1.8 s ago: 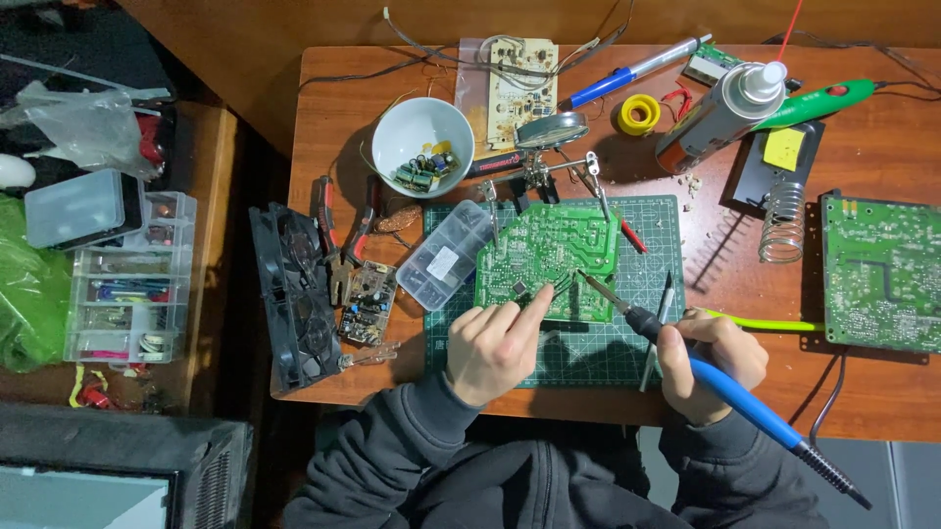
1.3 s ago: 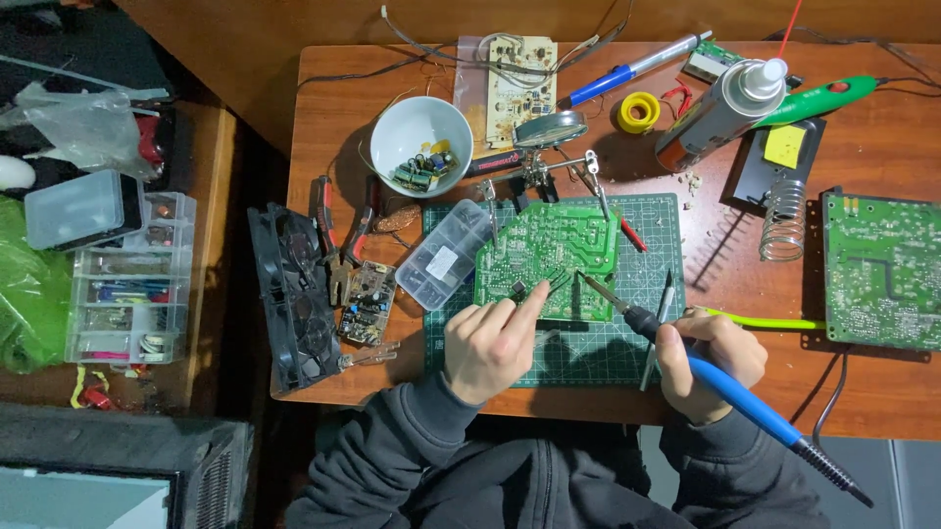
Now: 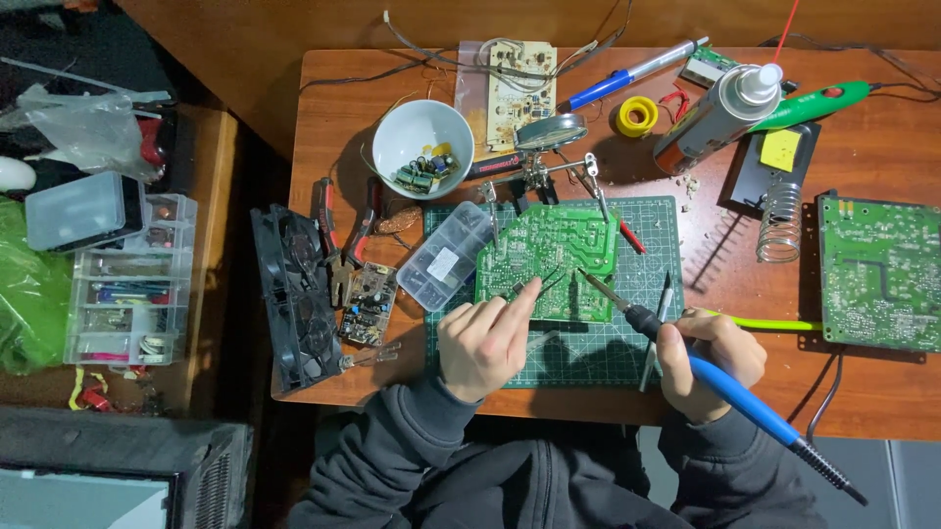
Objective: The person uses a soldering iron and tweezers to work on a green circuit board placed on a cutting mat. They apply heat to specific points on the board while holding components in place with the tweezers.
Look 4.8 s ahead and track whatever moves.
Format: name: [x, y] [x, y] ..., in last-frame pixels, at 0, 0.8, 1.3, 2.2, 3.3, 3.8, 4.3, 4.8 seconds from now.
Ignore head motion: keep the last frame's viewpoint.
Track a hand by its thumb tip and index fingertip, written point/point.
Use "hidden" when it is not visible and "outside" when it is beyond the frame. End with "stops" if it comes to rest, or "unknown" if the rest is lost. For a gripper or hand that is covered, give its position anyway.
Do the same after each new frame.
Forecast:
right hand: [667, 322]/[669, 336] [666, 321]/[671, 336] [668, 319]/[670, 335] [676, 332]/[687, 343] [665, 322]/[669, 337] stops

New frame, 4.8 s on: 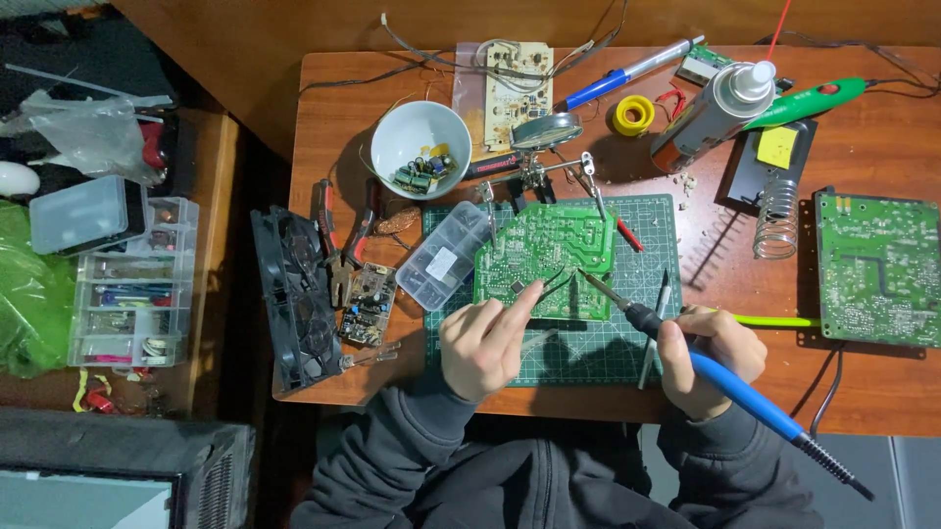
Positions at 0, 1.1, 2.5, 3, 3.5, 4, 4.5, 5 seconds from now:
blue-handled soldering iron: [720, 376] [713, 376] [716, 379] [732, 381] [753, 390] stops
black tweezers: [547, 287] [544, 291] [540, 290] [535, 315] [614, 334] [613, 326] stops
left hand: [514, 317]/[540, 286] [515, 323]/[539, 291] [516, 315]/[536, 286] [520, 336]/[526, 312] [582, 359]/[608, 336] [576, 354]/[609, 326] stops
right hand: [666, 317]/[669, 331] [660, 317]/[663, 329] [664, 318]/[665, 332] [698, 327]/[700, 337] [726, 337]/[729, 345] [722, 341]/[725, 348] [730, 341]/[733, 349] [730, 342]/[732, 348]

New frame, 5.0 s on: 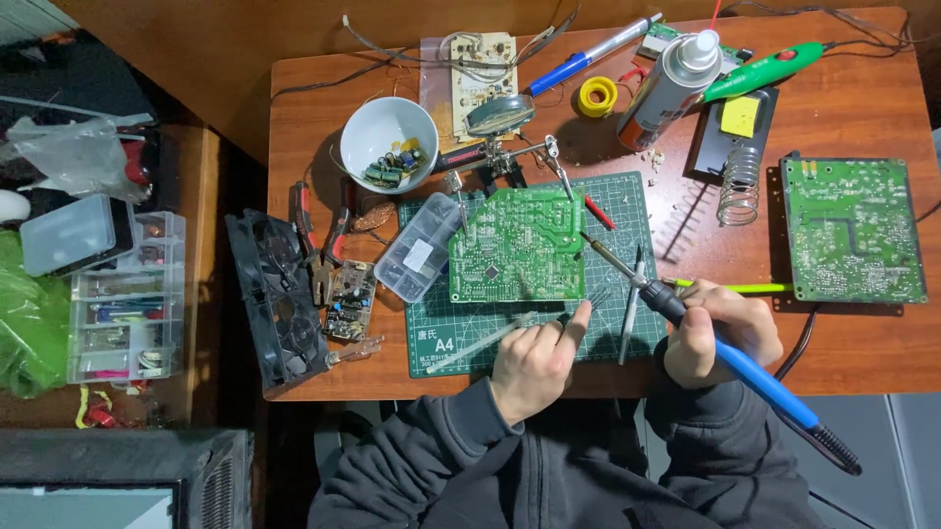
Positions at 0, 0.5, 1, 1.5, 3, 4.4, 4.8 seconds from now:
blue-handled soldering iron: [723, 351] [722, 353] [725, 355] [713, 347] [700, 347] [691, 351] [688, 350]
black tweezers: [593, 301] [594, 302] [578, 307] [530, 274] [520, 262] [498, 257] [495, 260]
left hand: [554, 333]/[587, 305] [559, 332]/[588, 305] [539, 327]/[567, 305] [499, 303]/[522, 278] [483, 290]/[509, 264] [470, 286]/[487, 263] [471, 285]/[484, 263]
right hand: [697, 309]/[701, 314] [696, 306]/[700, 316] [703, 308]/[709, 316] [676, 299]/[680, 302] [659, 299]/[665, 305] [649, 301]/[659, 310] [646, 304]/[655, 311]

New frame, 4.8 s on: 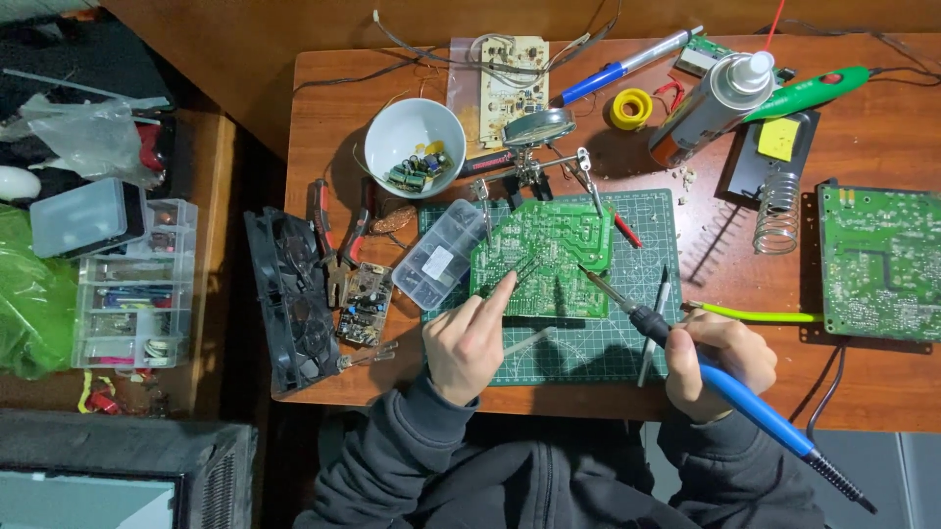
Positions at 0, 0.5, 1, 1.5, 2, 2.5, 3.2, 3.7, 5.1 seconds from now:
blue-handled soldering iron: [719, 381] [719, 378] [723, 378] [723, 379] [722, 378] [720, 377] [699, 375] [692, 373] [690, 371]
black tweezers: [520, 272] [532, 275] [547, 274] [532, 268] stops
left hand: [493, 296]/[510, 275] [497, 300]/[521, 279] [498, 303]/[537, 277] [496, 293]/[522, 269] stops
right hand: [677, 329]/[684, 336] [677, 327]/[685, 334] [680, 324]/[689, 331] [679, 326]/[686, 334] [677, 324]/[685, 334] [666, 324]/[679, 337] [645, 322]/[647, 329] [637, 322]/[639, 324] [641, 320]/[642, 323]

